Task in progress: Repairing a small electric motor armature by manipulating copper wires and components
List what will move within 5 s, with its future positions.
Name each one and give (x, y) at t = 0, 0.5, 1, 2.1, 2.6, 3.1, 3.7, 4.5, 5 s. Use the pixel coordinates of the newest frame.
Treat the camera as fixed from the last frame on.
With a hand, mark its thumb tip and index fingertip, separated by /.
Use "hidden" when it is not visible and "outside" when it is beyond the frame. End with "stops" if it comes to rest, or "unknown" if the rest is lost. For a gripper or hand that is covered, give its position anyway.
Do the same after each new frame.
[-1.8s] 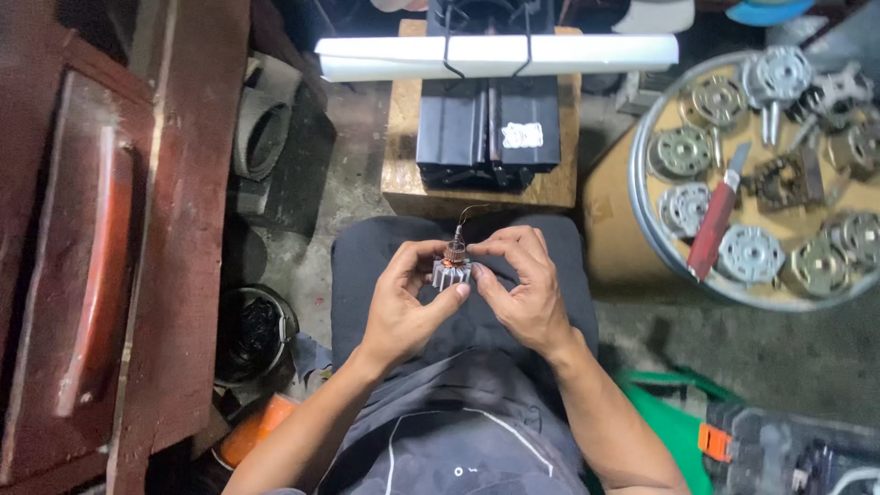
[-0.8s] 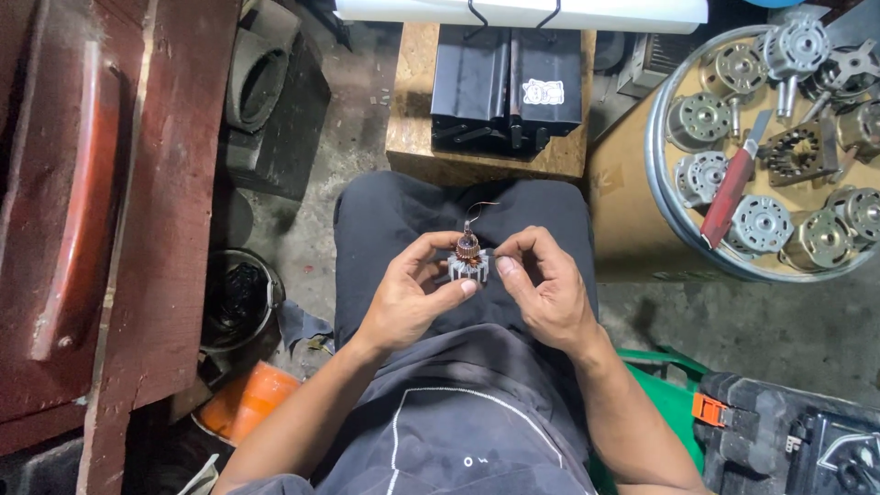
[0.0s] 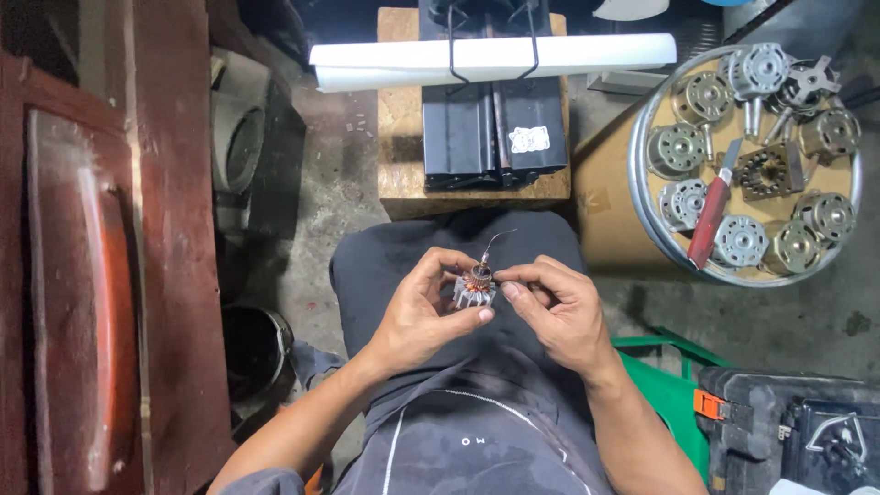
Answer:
small motor armature with copper wire: (476, 287) (470, 282) (492, 286) (480, 305) (484, 313) (484, 310) (483, 304) (483, 291) (482, 283)
left hand: (492, 320)/(477, 274) (491, 307)/(470, 264) (516, 305)/(487, 267) (488, 331)/(478, 284) (489, 337)/(482, 293) (489, 332)/(483, 287) (480, 315)/(480, 277) (466, 293)/(481, 278) (464, 290)/(483, 271)
right hand: (506, 288)/(498, 280) (497, 277)/(496, 268) (515, 278)/(516, 267) (501, 307)/(499, 300) (508, 320)/(504, 314) (511, 315)/(505, 310) (511, 312)/(499, 304) (502, 300)/(500, 297) (503, 306)/(498, 298)

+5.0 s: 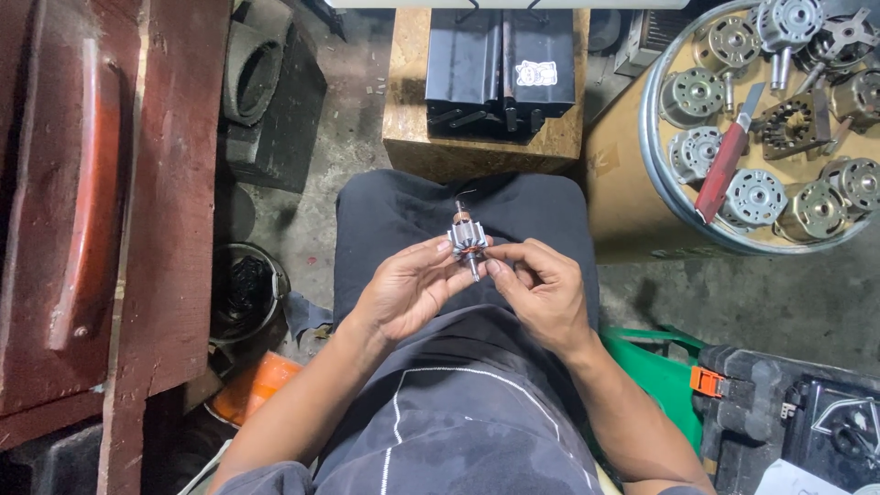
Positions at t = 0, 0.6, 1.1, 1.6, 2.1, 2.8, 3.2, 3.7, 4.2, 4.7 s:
small motor armature with copper wire: (467, 238) (466, 235) (464, 247) (467, 255) (467, 256) (471, 261) stops
left hand: (447, 244)/(471, 228) (451, 237)/(462, 233) (455, 232)/(460, 232) (466, 240)/(457, 243) (466, 241)/(459, 244) (491, 279)/(475, 243) (477, 283)/(472, 240) (472, 283)/(483, 242) stops
right hand: (488, 264)/(484, 255) (490, 264)/(485, 257) (489, 254)/(479, 253) (487, 242)/(482, 240) (488, 241)/(485, 240) (490, 241)/(487, 240) (493, 248)/(490, 244) (504, 247)/(504, 242) stops

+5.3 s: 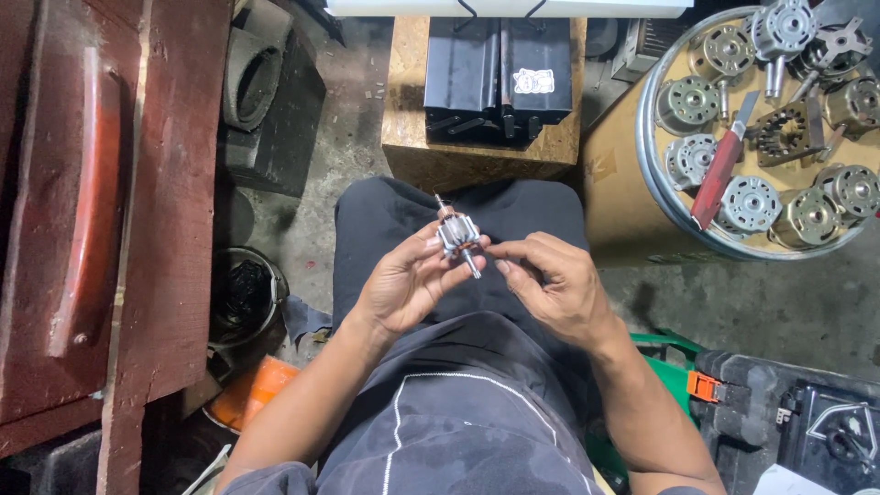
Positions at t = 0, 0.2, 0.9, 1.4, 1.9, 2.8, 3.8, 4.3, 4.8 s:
small motor armature with copper wire: (458, 235) (452, 224) (452, 193) (453, 190) (445, 189) (455, 222) (451, 224) stops
left hand: (437, 243)/(458, 219) (431, 234)/(451, 213) (430, 204)/(458, 188) (430, 196)/(460, 186) (419, 187)/(453, 174) (439, 237)/(458, 193) (427, 229)/(463, 198) (423, 225)/(462, 196) (420, 225)/(458, 194)
right hand: (503, 261)/(491, 256) (497, 255)/(483, 249) (494, 220)/(479, 214) (497, 212)/(482, 204) (507, 211)/(498, 197) (526, 193)/(537, 179) (518, 198)/(521, 189) (516, 204)/(521, 194) (514, 211)/(517, 200)

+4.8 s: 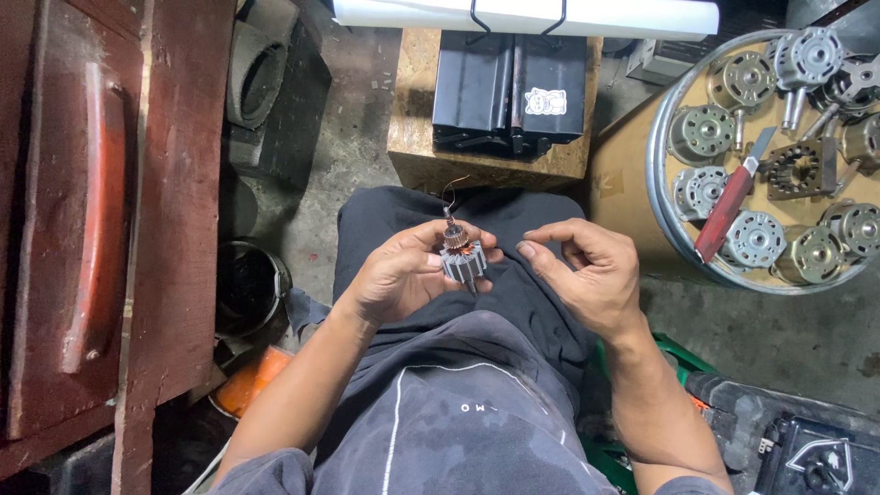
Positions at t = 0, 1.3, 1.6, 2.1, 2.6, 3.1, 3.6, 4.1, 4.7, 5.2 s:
small motor armature with copper wire: (462, 258) (468, 228) (469, 229) (470, 232) (469, 249) (470, 252) (473, 251) (475, 249) (476, 255) (473, 257)
left hand: (438, 261)/(475, 230) (444, 232)/(476, 218) (446, 232)/(476, 220) (446, 225)/(471, 224) (459, 226)/(474, 234) (466, 232)/(470, 234) (476, 246)/(477, 231) (477, 272)/(477, 222) (467, 273)/(482, 232) (457, 274)/(479, 232)
right hand: (527, 251)/(530, 240) (503, 255)/(491, 244) (503, 254)/(491, 243) (503, 252)/(492, 243) (491, 243)/(485, 240) (490, 234)/(490, 231) (491, 231)/(490, 229) (496, 231)/(497, 229) (506, 238)/(520, 240) (506, 239)/(519, 245)

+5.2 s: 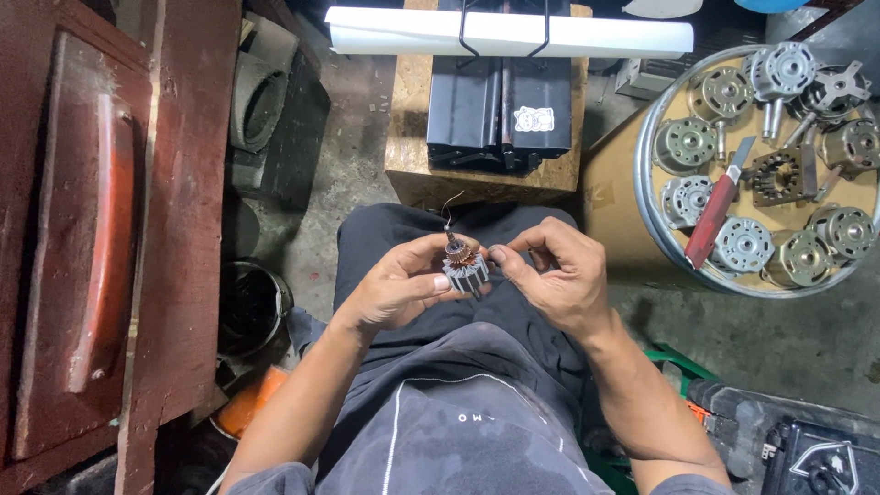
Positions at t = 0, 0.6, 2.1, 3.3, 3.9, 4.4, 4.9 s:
small motor armature with copper wire: (465, 267) (459, 265) (455, 236) (458, 262) (462, 269) stops
left hand: (450, 283)/(471, 243) (440, 277)/(465, 240) (434, 244)/(460, 219) (453, 250)/(456, 254) (474, 286)/(466, 246) (465, 289)/(473, 245) (462, 288)/(476, 244)
right hand: (495, 248)/(508, 254) (493, 250)/(504, 257) (489, 255)/(472, 250) (477, 243)/(475, 239) (478, 244)/(478, 242) (490, 247)/(502, 251) (492, 247)/(505, 252)

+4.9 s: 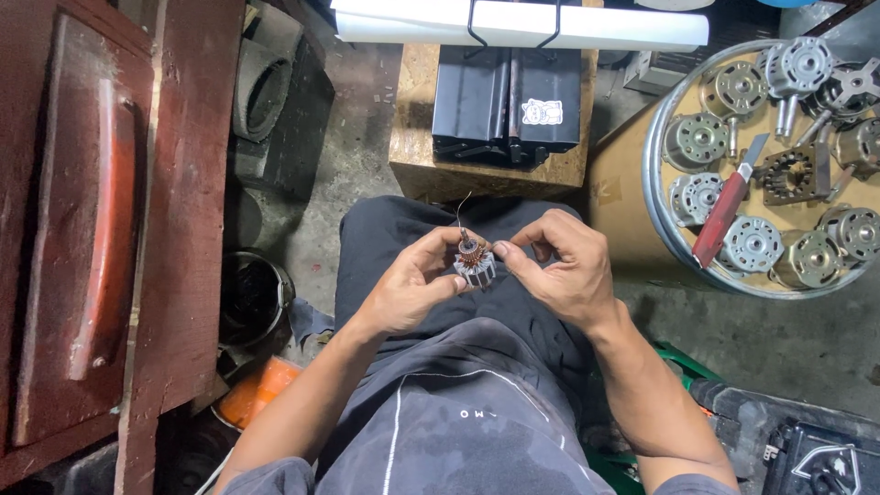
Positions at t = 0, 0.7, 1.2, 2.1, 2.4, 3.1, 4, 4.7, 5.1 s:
small motor armature with copper wire: (474, 265) (473, 268) (472, 268) (472, 266) (468, 247) (500, 187) (468, 207) stops
left hand: (467, 285)/(482, 240) (461, 282)/(476, 243) (458, 281)/(473, 244) (457, 281)/(475, 241) (451, 258)/(476, 217) (471, 194)/(508, 171) (443, 210)/(471, 202) (445, 204)/(470, 201) (448, 204)/(472, 206)
right hand: (499, 244)/(512, 249) (498, 246)/(511, 252) (500, 250)/(513, 255) (501, 250)/(513, 261) (500, 254)/(498, 252) (534, 216)/(530, 197) (499, 229)/(498, 220) (500, 219)/(493, 215) (490, 207)/(485, 203)

